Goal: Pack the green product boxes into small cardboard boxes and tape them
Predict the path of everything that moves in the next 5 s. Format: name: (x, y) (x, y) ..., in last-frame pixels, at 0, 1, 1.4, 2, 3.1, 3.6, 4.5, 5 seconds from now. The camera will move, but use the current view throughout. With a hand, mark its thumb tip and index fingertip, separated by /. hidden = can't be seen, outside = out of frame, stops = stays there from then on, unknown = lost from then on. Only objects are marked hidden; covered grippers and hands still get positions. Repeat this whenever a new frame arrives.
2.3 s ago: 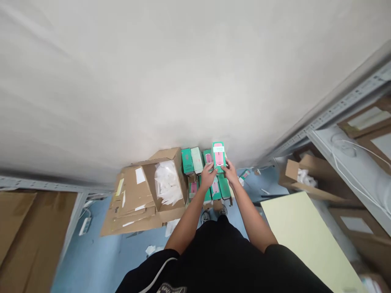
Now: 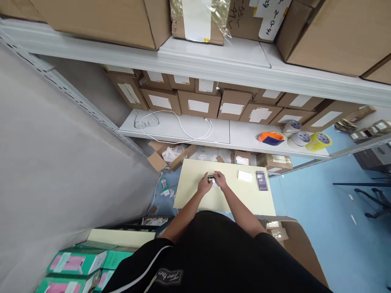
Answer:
pale green tumbler: hidden (213, 176) (218, 171) (231, 172) (238, 164) (232, 162) (225, 167) (215, 163)
left hand: (211, 181)/(207, 173) (213, 184)/(214, 172) (214, 183)/(213, 172) (221, 186)/(215, 167) (245, 161)/(228, 142) (239, 158)/(220, 141) (231, 162)/(220, 147) (219, 165)/(212, 152)
right hand: (213, 172)/(213, 174) (214, 181)/(215, 176) (221, 169)/(226, 164) (232, 167)/(237, 154) (237, 181)/(243, 156) (232, 180)/(241, 155) (222, 181)/(233, 158) (221, 179)/(222, 179)

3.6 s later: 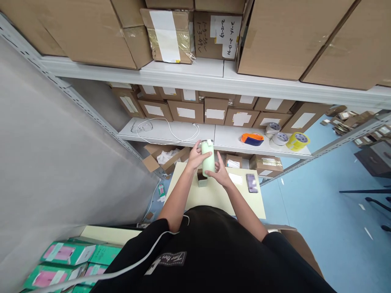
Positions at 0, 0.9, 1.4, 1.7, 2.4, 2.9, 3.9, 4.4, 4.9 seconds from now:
green product box: (202, 178) (202, 178) (202, 178) (203, 178) (204, 181) (203, 179) (204, 180) (198, 176) (185, 174)
pale green tumbler: (208, 158) (204, 163) (195, 161) (198, 165) (202, 175) (202, 177) hidden hidden hidden
left hand: (211, 153)/(199, 140) (206, 157)/(199, 145) (199, 162)/(193, 150) (201, 166)/(196, 155) (202, 179)/(204, 168) (197, 174)/(199, 174) (204, 180)/(207, 177) (195, 176)/(195, 171) (182, 171)/(181, 165)
right hand: (205, 172)/(218, 152) (200, 175)/(212, 155) (205, 177)/(207, 178) (206, 178)/(206, 182) (209, 175)/(210, 178) (207, 175)/(208, 177) (204, 182)/(205, 179) (197, 176)/(199, 172) (184, 179)/(185, 170)

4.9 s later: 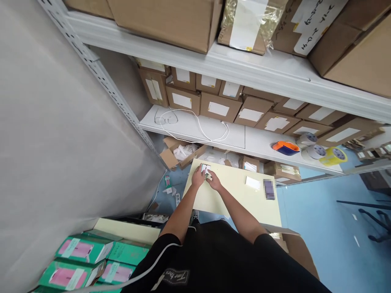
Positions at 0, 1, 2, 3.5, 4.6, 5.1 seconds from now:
orange and blue tape dispenser: (286, 148) (281, 145) (262, 177) (266, 208) stops
left hand: (204, 170)/(202, 163) (237, 180)/(240, 169) (242, 188)/(242, 177) outside/(180, 285) outside outside
right hand: (206, 179)/(206, 169) (277, 147)/(286, 141) (267, 184)/(268, 177) (212, 257)/(205, 241) outside outside

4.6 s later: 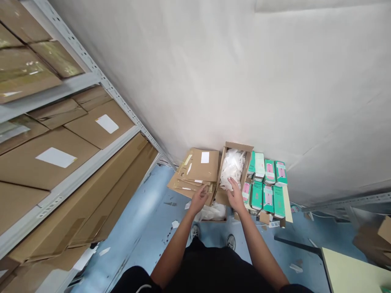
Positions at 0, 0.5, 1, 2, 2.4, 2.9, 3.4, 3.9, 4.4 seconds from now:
small cardboard box with white label: (203, 165) (203, 165) (202, 166) (198, 180) (252, 273) outside outside outside outside
left hand: (208, 193)/(207, 184) (191, 178)/(193, 174) (191, 172)/(191, 172) (171, 188)/(180, 176) (215, 255)/(230, 234) outside outside outside outside
right hand: (228, 188)/(227, 179) (205, 178)/(207, 170) (203, 179)/(205, 174) (211, 206)/(215, 197) outside outside outside outside outside

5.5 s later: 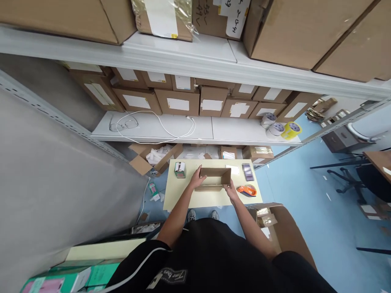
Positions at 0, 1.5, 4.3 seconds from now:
orange and blue tape dispenser: (247, 190) (247, 190) (232, 185)
small cardboard box with white label: (214, 177) (209, 180) (225, 189)
left hand: (206, 176)/(201, 165) (198, 178)/(199, 178) (220, 181)/(211, 174)
right hand: (224, 186)/(224, 176) (219, 180)/(228, 174) (235, 189)/(233, 186)

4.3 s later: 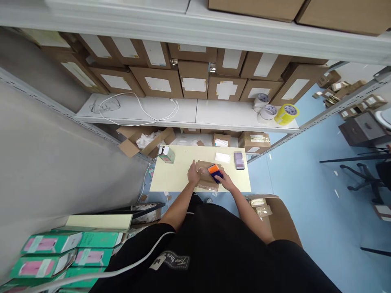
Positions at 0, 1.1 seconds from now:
orange and blue tape dispenser: (215, 173) (205, 172)
left hand: (203, 168)/(195, 160) (192, 166)/(189, 169)
right hand: (215, 176)/(216, 173) (205, 173)/(207, 171)

